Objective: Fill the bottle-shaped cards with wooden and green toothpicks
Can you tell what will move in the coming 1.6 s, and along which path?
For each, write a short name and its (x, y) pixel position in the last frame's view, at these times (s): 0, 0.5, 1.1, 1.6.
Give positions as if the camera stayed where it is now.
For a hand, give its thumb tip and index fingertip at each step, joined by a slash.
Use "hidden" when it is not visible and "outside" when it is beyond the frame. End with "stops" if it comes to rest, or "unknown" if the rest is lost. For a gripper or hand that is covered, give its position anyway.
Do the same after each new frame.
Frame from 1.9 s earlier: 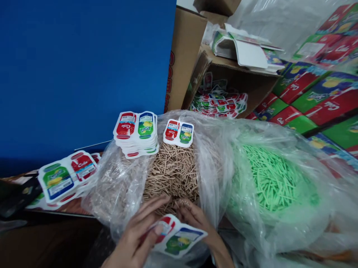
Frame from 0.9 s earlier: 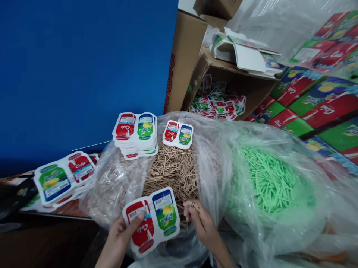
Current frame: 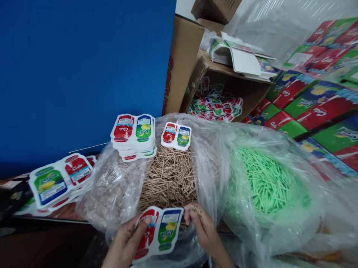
red and green bottle-shaped card: (157, 232) (167, 238) (175, 248) (173, 234)
bunch of wooden toothpicks: (196, 211) (203, 209) (185, 209) (182, 210)
left hand: (153, 216)/(150, 231) (168, 224)/(162, 232) (176, 236)/(175, 234) (164, 222)/(172, 225)
right hand: (193, 211)/(185, 211) (199, 209)/(191, 208) (183, 202)/(175, 208) (179, 215)/(173, 204)

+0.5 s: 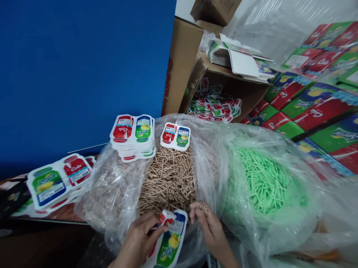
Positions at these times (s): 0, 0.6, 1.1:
red and green bottle-shaped card: (166, 238) (175, 248) (172, 235)
bunch of wooden toothpicks: (202, 209) (185, 209) (181, 210)
left hand: (168, 225)/(161, 233) (175, 237)/(174, 234) (164, 223)/(172, 225)
right hand: (199, 209)/(190, 208) (182, 203)/(174, 209) (178, 215)/(172, 205)

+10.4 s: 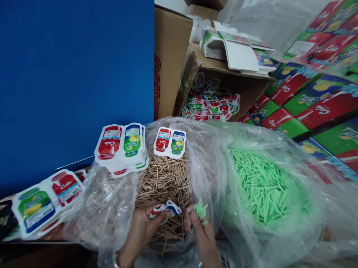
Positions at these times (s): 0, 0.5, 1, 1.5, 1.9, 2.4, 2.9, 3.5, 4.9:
red and green bottle-shaped card: (165, 210) (175, 216) (173, 217) (174, 217) (172, 218) (172, 221) (168, 219) (158, 209) (118, 141)
bunch of green toothpicks: (199, 213) (196, 203) (189, 203) (189, 202) (193, 211) (190, 216) hidden hidden hidden
thick stack of bottle-shaped cards: (121, 149) (121, 149) (121, 149) (121, 149) (121, 149) (121, 149) (121, 149) (121, 149) (124, 157)
left hand: (167, 210)/(163, 220) (175, 215)/(170, 223) (172, 219)/(172, 225) (171, 220)/(171, 225) (172, 221)/(174, 225) (176, 224)/(175, 223) (172, 225)/(171, 223) (145, 207)/(151, 201) (107, 142)/(110, 150)
right hand: (192, 213)/(184, 215) (192, 195)/(188, 197) (185, 197)/(179, 202) (184, 195)/(174, 198) (184, 210)/(174, 209) (197, 228)/(197, 198) (189, 220)/(181, 210) (172, 207)/(170, 199) (127, 134)/(133, 144)

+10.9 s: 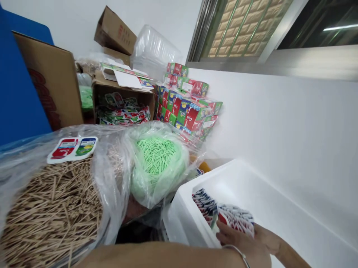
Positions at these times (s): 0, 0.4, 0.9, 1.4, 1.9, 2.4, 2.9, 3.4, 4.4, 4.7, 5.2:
red and green bottle-shaped card: (73, 148) (73, 148) (73, 148) (73, 148) (73, 148) (73, 148) (73, 152) (42, 144) (41, 247) (22, 250) (36, 249)

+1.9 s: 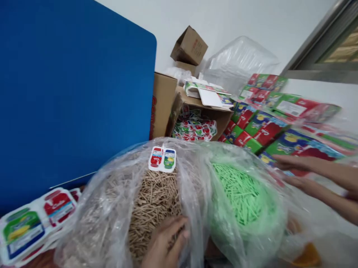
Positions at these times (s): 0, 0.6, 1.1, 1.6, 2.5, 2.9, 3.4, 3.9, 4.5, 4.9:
red and green bottle-shaped card: (163, 159) (163, 159) (162, 159) (166, 163) (154, 250) (143, 242) (150, 248) (149, 249) (142, 251) (141, 245)
left hand: (187, 234)/(191, 222) (151, 154)/(149, 153) (154, 152)/(152, 152) (156, 162)/(157, 165) (150, 239)/(151, 257) (139, 238)/(141, 231) (144, 245)/(148, 242) (143, 248)/(147, 248) (135, 252)/(142, 248) (134, 238)/(139, 239)

